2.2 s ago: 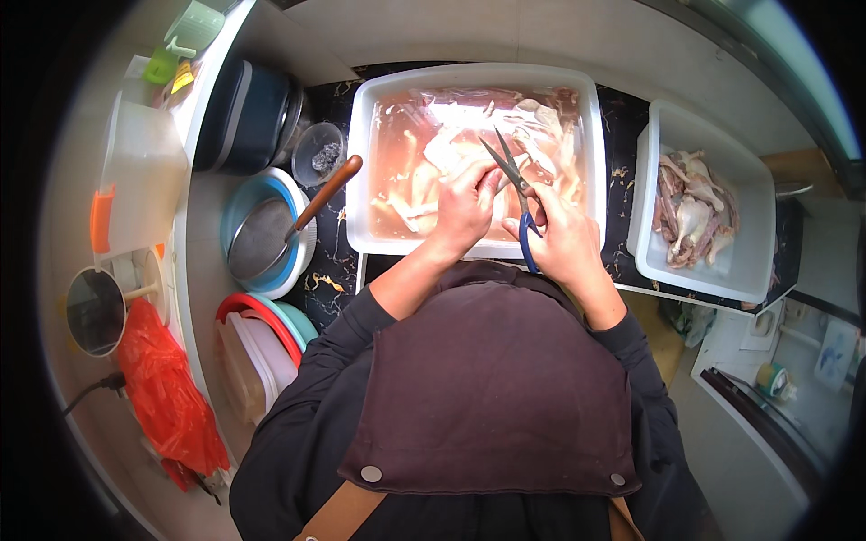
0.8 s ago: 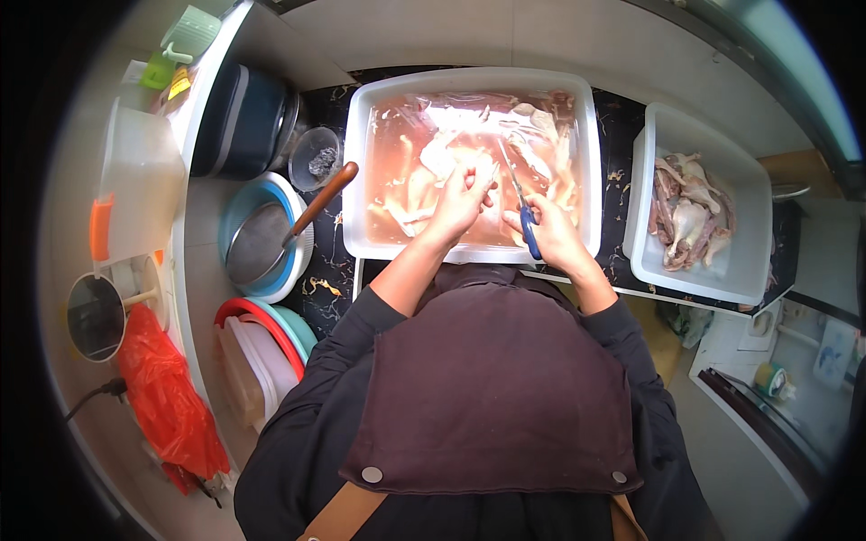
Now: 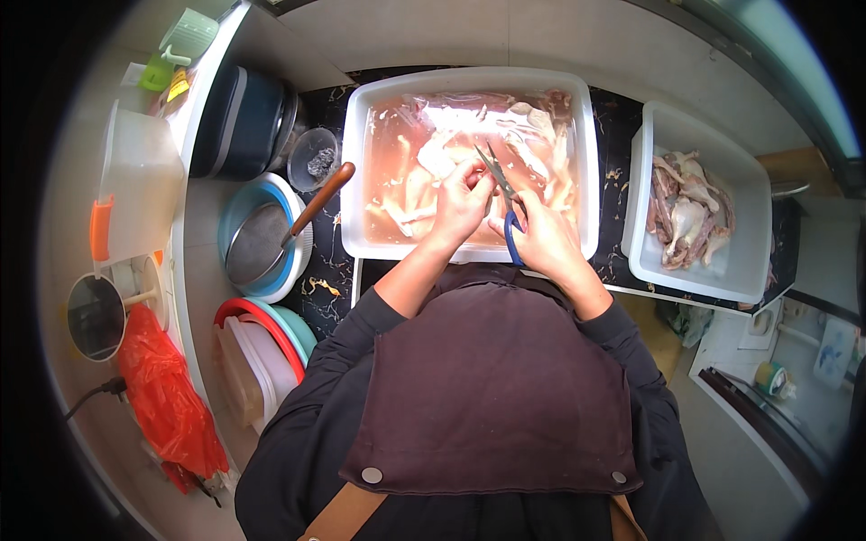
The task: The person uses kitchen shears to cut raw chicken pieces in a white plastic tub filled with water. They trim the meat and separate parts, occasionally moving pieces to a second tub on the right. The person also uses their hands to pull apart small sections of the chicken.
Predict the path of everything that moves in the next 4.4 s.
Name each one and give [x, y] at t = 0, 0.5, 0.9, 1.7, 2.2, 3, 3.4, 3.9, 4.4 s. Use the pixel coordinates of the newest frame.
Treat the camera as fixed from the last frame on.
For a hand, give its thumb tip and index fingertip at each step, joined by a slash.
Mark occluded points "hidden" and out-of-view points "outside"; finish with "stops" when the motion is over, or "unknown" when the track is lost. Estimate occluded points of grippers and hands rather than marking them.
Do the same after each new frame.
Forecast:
blue-handled kitchen shears: [507, 200] [509, 203] [509, 209] [510, 208] [507, 209] [566, 240] [589, 238] [584, 227] [543, 208]
raw chicken foot: [490, 184] [490, 186] [489, 199] [487, 194] [487, 195] [667, 166] stops
raw chicken wing: hidden hidden hidden hidden hidden hidden [540, 143] [535, 138] [508, 173]
left hand: [492, 176]/[493, 169] [489, 180]/[494, 172] [488, 183]/[491, 177] [491, 181]/[491, 180] [489, 185]/[492, 186] [627, 158]/[625, 142] [540, 179]/[545, 175] [513, 166]/[518, 157] [517, 163]/[523, 169]
right hand: [497, 221]/[520, 202] [496, 224]/[521, 209] [495, 227]/[523, 222] [493, 227]/[519, 219] [493, 227]/[518, 223] [556, 225]/[550, 236] [579, 233]/[573, 248] [570, 218]/[565, 229] [526, 211]/[529, 220]

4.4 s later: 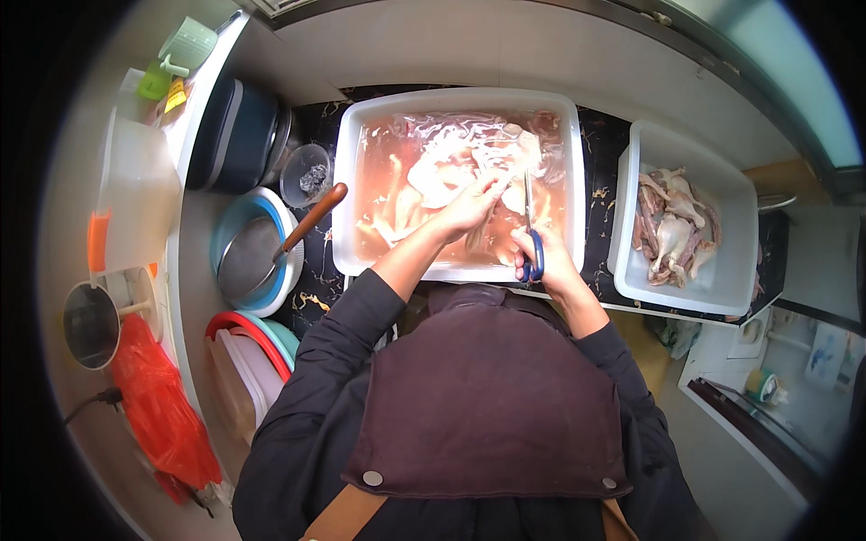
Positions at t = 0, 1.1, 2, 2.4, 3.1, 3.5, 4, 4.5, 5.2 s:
blue-handled kitchen shears: [529, 229] [522, 218] [512, 214] [505, 208] [513, 216] [525, 218] [548, 203] [557, 193] [499, 245]
raw chicken wing: [495, 193] [477, 231] [474, 225] [485, 230] [469, 237] [487, 197] [494, 191] [496, 190] [482, 169]
left hand: [505, 184]/[510, 189] [509, 196]/[516, 193] [487, 179]/[495, 183] [495, 182]/[503, 185] [494, 189]/[498, 196] [458, 158]/[475, 152] [450, 169]/[470, 161] [472, 202]/[476, 195] [462, 191]/[460, 179]
right hand: [513, 232]/[516, 240] [508, 237]/[533, 215] [495, 230]/[516, 206] [496, 222]/[513, 207] [501, 224]/[524, 214] [509, 217]/[511, 221] [524, 200]/[531, 198] [530, 199]/[541, 194] [486, 259]/[492, 263]

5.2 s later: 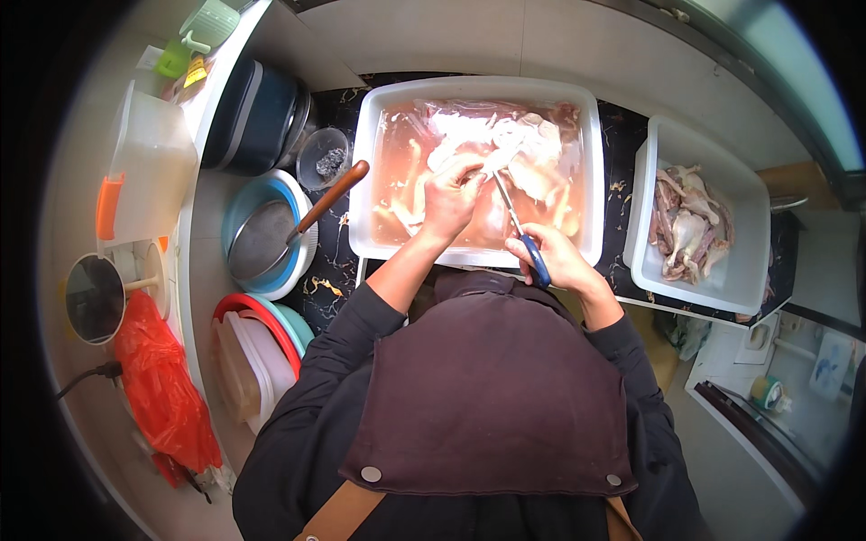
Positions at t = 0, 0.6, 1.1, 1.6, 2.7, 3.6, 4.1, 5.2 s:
blue-handled kitchen shears: [520, 230] [519, 228] [526, 223] [551, 198] [510, 206] [510, 208] [528, 201] [526, 185]
raw chicken wing: [503, 154] [500, 154] [513, 154] [499, 170] [485, 154] [493, 159] [493, 155] [498, 171]
left hand: [483, 175]/[482, 164] [480, 175]/[478, 162] [482, 166]/[486, 158] [495, 179]/[503, 178] [492, 167]/[505, 161] [500, 169]/[506, 168] [494, 159]/[501, 153] [505, 159]/[505, 155]
right hand: [506, 243]/[511, 248] [504, 242]/[511, 247] [512, 241]/[525, 240] [531, 210]/[537, 202] [495, 224]/[519, 215] [495, 214]/[515, 221] [511, 207]/[514, 214] [513, 206]/[534, 176]

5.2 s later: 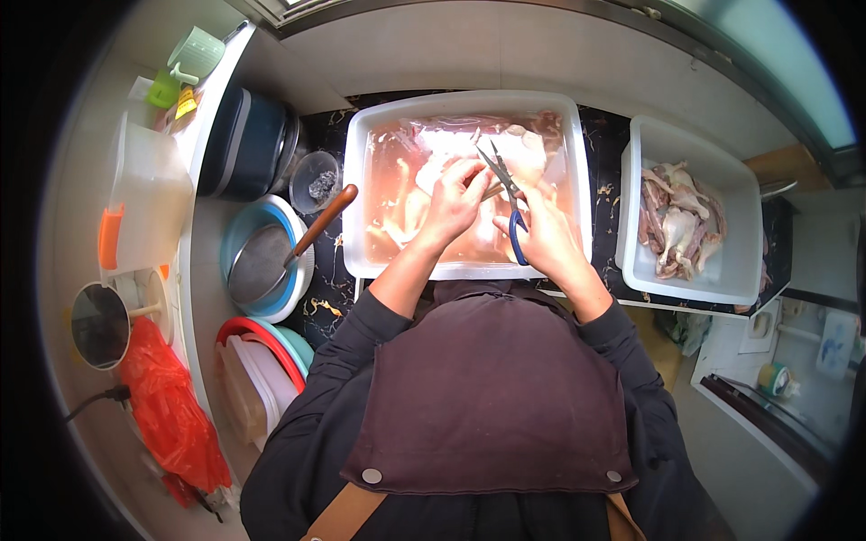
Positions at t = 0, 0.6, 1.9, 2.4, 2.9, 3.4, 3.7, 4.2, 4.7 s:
blue-handled kitchen shears: [511, 197] [514, 207] [512, 212] [508, 221] [510, 222] [512, 227] [502, 226] stops
raw chicken wing: [483, 185] [478, 191] [475, 198] [477, 207] [479, 209] [472, 214] [481, 212] stops
left hand: [489, 173]/[489, 169] [485, 183]/[493, 180] [481, 188]/[491, 188] [484, 205]/[485, 211] [488, 208]/[491, 213] [479, 198]/[483, 196] [480, 199]/[482, 189] [480, 199]/[484, 192] [480, 202]/[488, 194]
right hand: [500, 218]/[518, 187] [506, 228]/[519, 184] [502, 237]/[513, 194] [498, 242]/[522, 239] [501, 242]/[521, 238] [494, 235]/[513, 246] [488, 241]/[513, 240] stops

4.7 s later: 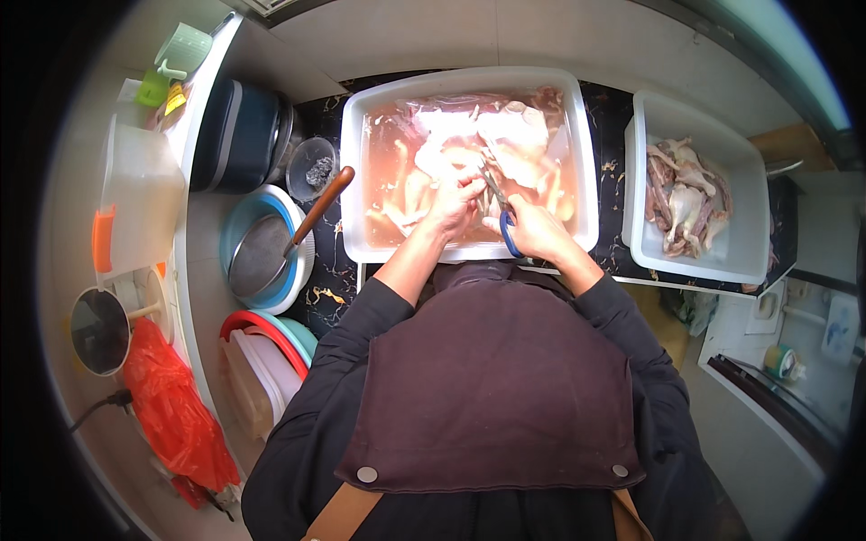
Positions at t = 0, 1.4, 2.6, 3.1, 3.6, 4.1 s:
blue-handled kitchen shears: [502, 203] [514, 205] [511, 174] [517, 192] [505, 201] [504, 202]
right hand: [488, 223]/[514, 216] [497, 211]/[515, 223] [493, 195]/[503, 176] [500, 214]/[516, 204] [495, 226]/[517, 210] [492, 227]/[514, 212]

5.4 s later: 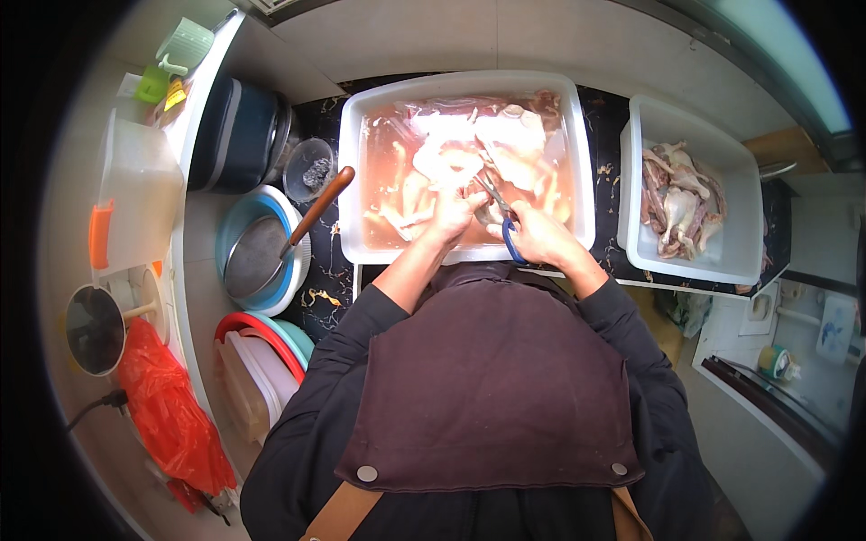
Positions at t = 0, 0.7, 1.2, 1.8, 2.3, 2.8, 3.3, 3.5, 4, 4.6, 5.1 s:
blue-handled kitchen shears: [503, 210] [535, 202] [538, 224] [554, 223] [564, 206] [554, 211] [550, 204] [544, 196] [550, 204] [553, 200] [520, 178]
raw chicken wing: [482, 203] [469, 192] [472, 130] [678, 206] stops
raw chicken foot: [398, 161] [398, 161] [398, 161] [398, 161] [398, 161] [398, 161] [398, 161] [398, 161] [392, 177] [400, 141] [463, 132]
left hand: [488, 194]/[491, 183] [457, 166]/[465, 161] [447, 106]/[473, 105] [635, 125]/[626, 120] [443, 135]/[445, 132] [476, 155]/[479, 144] [397, 173]/[400, 169] [390, 192]/[392, 186] [403, 179]/[398, 184] [410, 139]/[412, 135] [460, 131]/[459, 130]
right hand: [494, 229]/[518, 224] [518, 200]/[525, 214] [528, 211]/[523, 227] [544, 215]/[539, 231] [570, 193]/[550, 207] [556, 208]/[542, 220] [552, 198]/[541, 208] [544, 189]/[535, 201] [551, 196]/[542, 207] [551, 193]/[541, 203] [504, 190]/[514, 176]

